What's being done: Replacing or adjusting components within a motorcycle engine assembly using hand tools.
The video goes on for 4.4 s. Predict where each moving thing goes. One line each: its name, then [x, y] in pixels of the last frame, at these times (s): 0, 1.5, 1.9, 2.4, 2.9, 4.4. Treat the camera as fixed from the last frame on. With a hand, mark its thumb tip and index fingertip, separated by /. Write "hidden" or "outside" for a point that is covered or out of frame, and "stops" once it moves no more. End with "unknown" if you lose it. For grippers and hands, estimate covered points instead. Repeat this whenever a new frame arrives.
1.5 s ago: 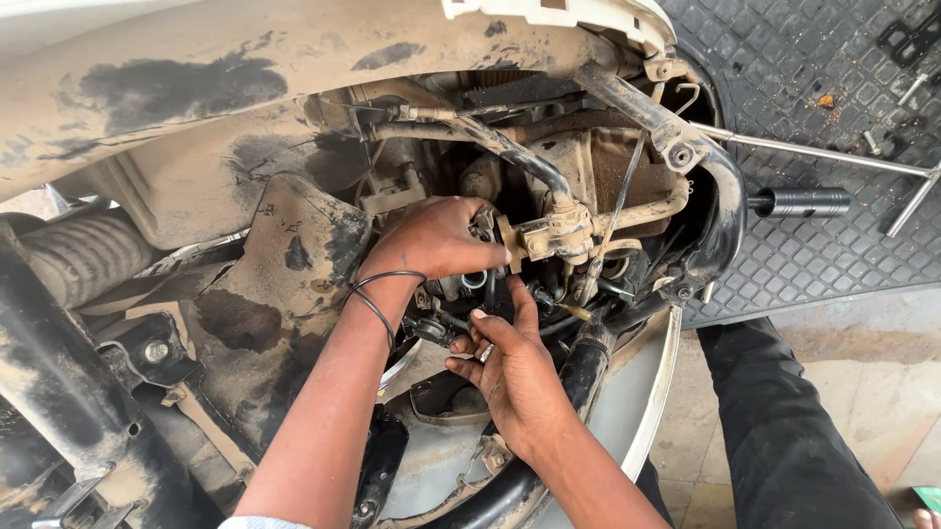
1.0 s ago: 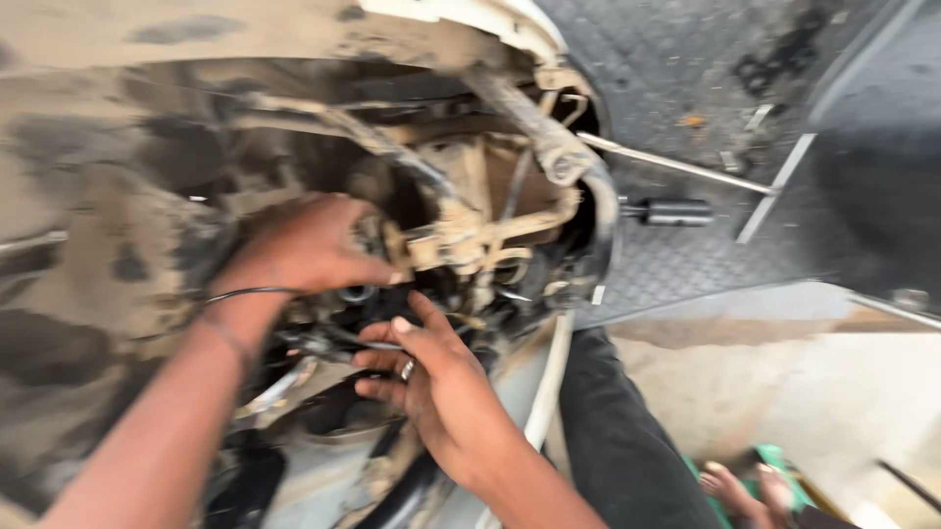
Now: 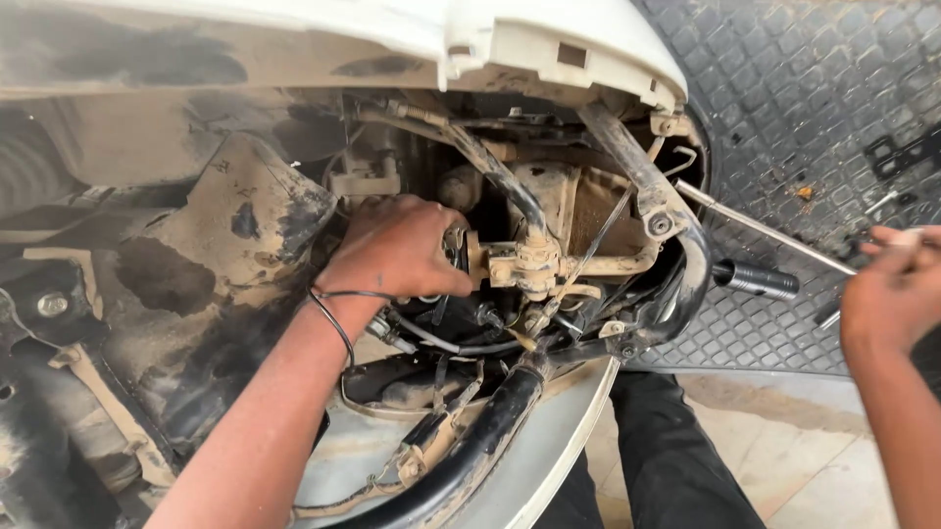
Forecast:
small steel bolt: [873, 241] [479, 303] hidden hidden hidden hidden
metal carburetor: [441, 275] [436, 264] [436, 265] [437, 263] [434, 258] [440, 249]
left hand: [462, 298]/[453, 228] [456, 289]/[452, 216] [455, 290]/[451, 215] [455, 290]/[451, 211] [461, 286]/[446, 211] [452, 273]/[445, 200]
right hand: [906, 237]/[911, 231] [496, 297]/[500, 290] [504, 295]/[512, 279] [496, 287]/[498, 274] [503, 295]/[500, 279] [450, 289]/[490, 261]

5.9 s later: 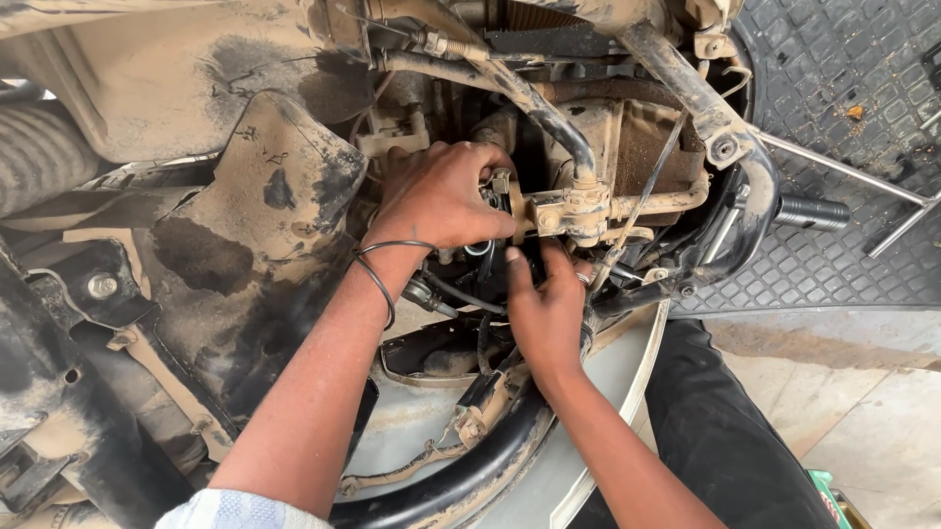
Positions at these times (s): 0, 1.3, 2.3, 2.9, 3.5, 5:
left hand: [506, 237]/[503, 170] [500, 232]/[498, 167] [462, 255]/[474, 162] [465, 256]/[480, 157] [472, 247]/[475, 151] [465, 251]/[469, 152]
right hand: [509, 255]/[524, 249] [495, 267]/[540, 237] [536, 239]/[529, 239] [536, 237]/[526, 236] [535, 235]/[527, 230] [528, 230]/[522, 236]

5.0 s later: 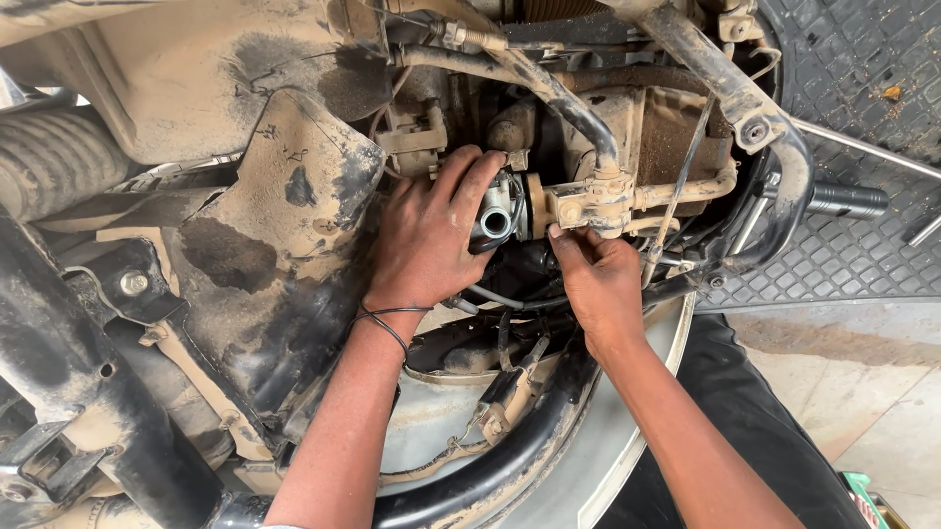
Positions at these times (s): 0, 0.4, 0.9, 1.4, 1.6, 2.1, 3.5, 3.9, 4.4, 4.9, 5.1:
metal carburetor: [496, 209] [495, 209] [493, 207] [499, 217] [500, 215] [500, 212] [490, 230] [485, 247] [480, 255] [488, 225] [479, 228]
left hand: [489, 254]/[494, 154] [487, 253]/[494, 154] [487, 251]/[494, 156] [490, 256]/[499, 160] [487, 252]/[499, 155] [490, 251]/[500, 154] [491, 274]/[491, 178] [492, 294]/[486, 176] [532, 180]/[484, 218] [551, 162]/[517, 160] [544, 174]/[516, 161]
right hand: [554, 232]/[547, 238] [552, 233]/[547, 232] [551, 234]/[547, 237] [558, 241]/[555, 236] [554, 244]/[547, 243] [547, 239]/[542, 230] [549, 229]/[556, 223] [544, 253]/[546, 239] [551, 299]/[527, 294] [503, 286]/[514, 269] [503, 292]/[527, 269]

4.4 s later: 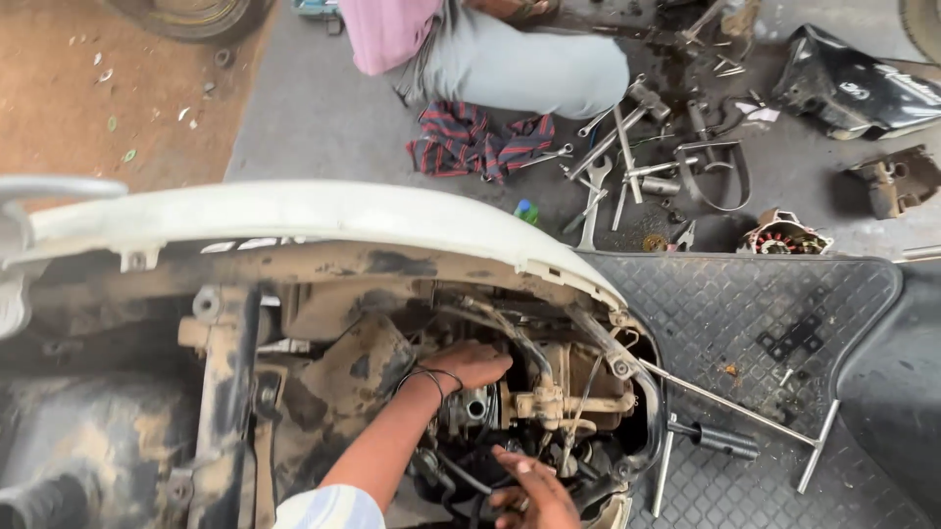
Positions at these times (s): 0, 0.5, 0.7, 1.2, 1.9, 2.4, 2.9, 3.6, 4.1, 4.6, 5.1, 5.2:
small steel bolt: [785, 376] [785, 376] [785, 376] [785, 376] [785, 376] [794, 370] [787, 326] hidden hidden hidden hidden hidden
metal carburetor: [473, 403] [488, 399] [481, 404] [478, 401] [455, 407] [440, 412] [472, 393] [496, 388] [515, 389] stops
left hand: [511, 351]/[479, 379] [526, 346]/[506, 350] [521, 355]/[506, 351] [510, 380]/[513, 357] [508, 364]/[496, 341] [503, 366]/[505, 357] [514, 362]/[516, 342] [511, 364]/[507, 352] [508, 362]/[514, 348] [517, 362]/[517, 354] [521, 358]/[512, 348] [512, 358]/[503, 351]
right hand: [526, 455]/[509, 456] [487, 418]/[497, 417] [487, 432]/[507, 424] [505, 413]/[512, 408] [758, 515]/[752, 507] [794, 381]/[814, 374] [807, 342]/[800, 340] [550, 347]/[551, 343] [547, 363]/[530, 352] [553, 326]/[535, 311] [521, 342]/[547, 320] [518, 333]/[530, 325]

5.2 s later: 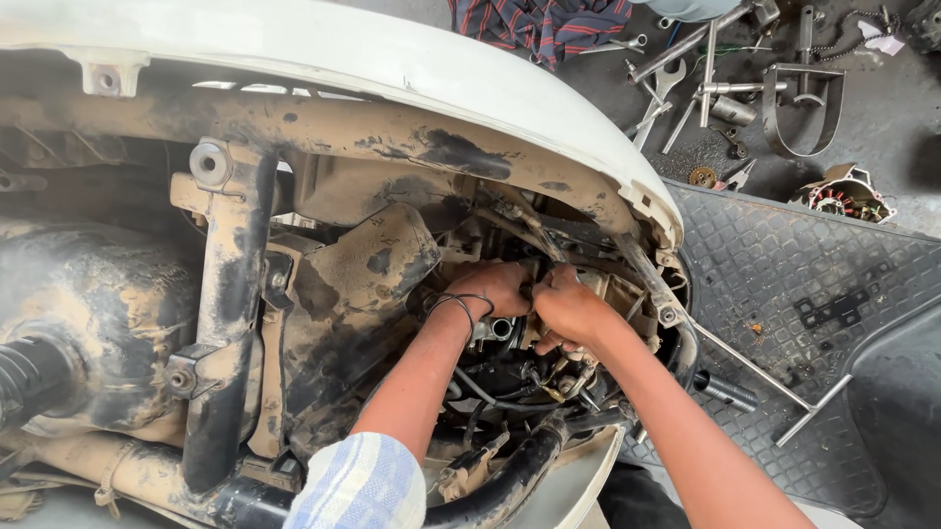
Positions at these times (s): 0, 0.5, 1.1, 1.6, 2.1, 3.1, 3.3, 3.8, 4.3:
long steel T-handle socket wrench: [747, 363] [747, 363] [747, 363] [747, 363] [747, 363] [747, 363] [716, 346] [725, 330] [686, 357]
metal carburetor: [498, 323] [495, 323] [502, 325] [505, 326] [504, 325] [494, 327] [503, 331] [513, 356] [513, 356]
left hand: [529, 312]/[517, 300] [516, 317]/[522, 292] [530, 314]/[524, 288] [529, 311]/[519, 289] [525, 309]/[521, 288] [509, 308]/[503, 291] [495, 336]/[493, 289] unknown
right hand: [542, 287]/[552, 279] [553, 326]/[556, 278] [569, 330]/[552, 303] [571, 319]/[562, 291] [554, 312]/[565, 318] [577, 303]/[576, 288] [758, 380]/[762, 370] [781, 364]/[783, 354] unknown

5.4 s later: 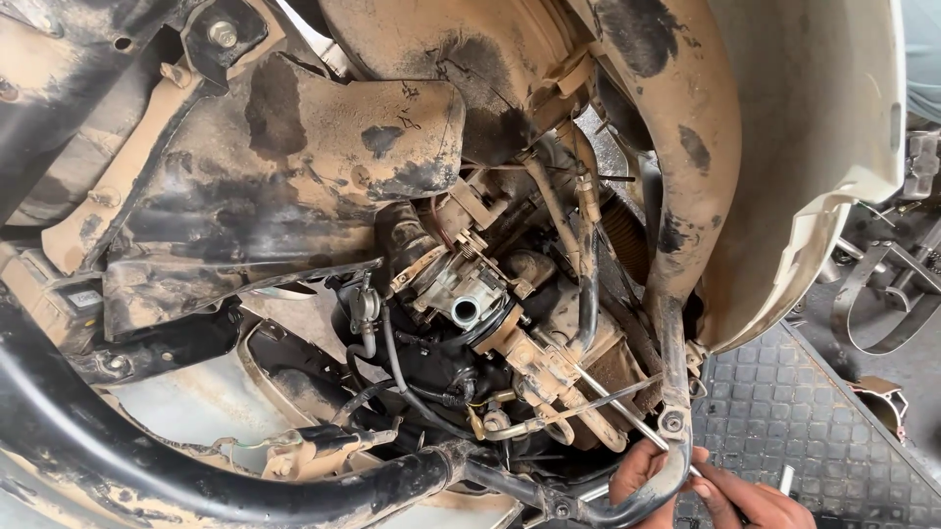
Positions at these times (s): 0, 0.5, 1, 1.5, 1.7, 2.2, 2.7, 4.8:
long steel T-handle socket wrench: [635, 422] [617, 422] [609, 413] [603, 417] [606, 425] [607, 429] [604, 423] [620, 396]
left hand: [675, 453]/[681, 439] [668, 462]/[680, 453] [699, 492]/[717, 494] [696, 484]/[701, 486] [698, 484]/[704, 493] [674, 470]/[685, 478] [682, 457]/[687, 463] [657, 442]/[662, 436]
right hand: [694, 480]/[701, 462] [699, 484]/[686, 486] unknown

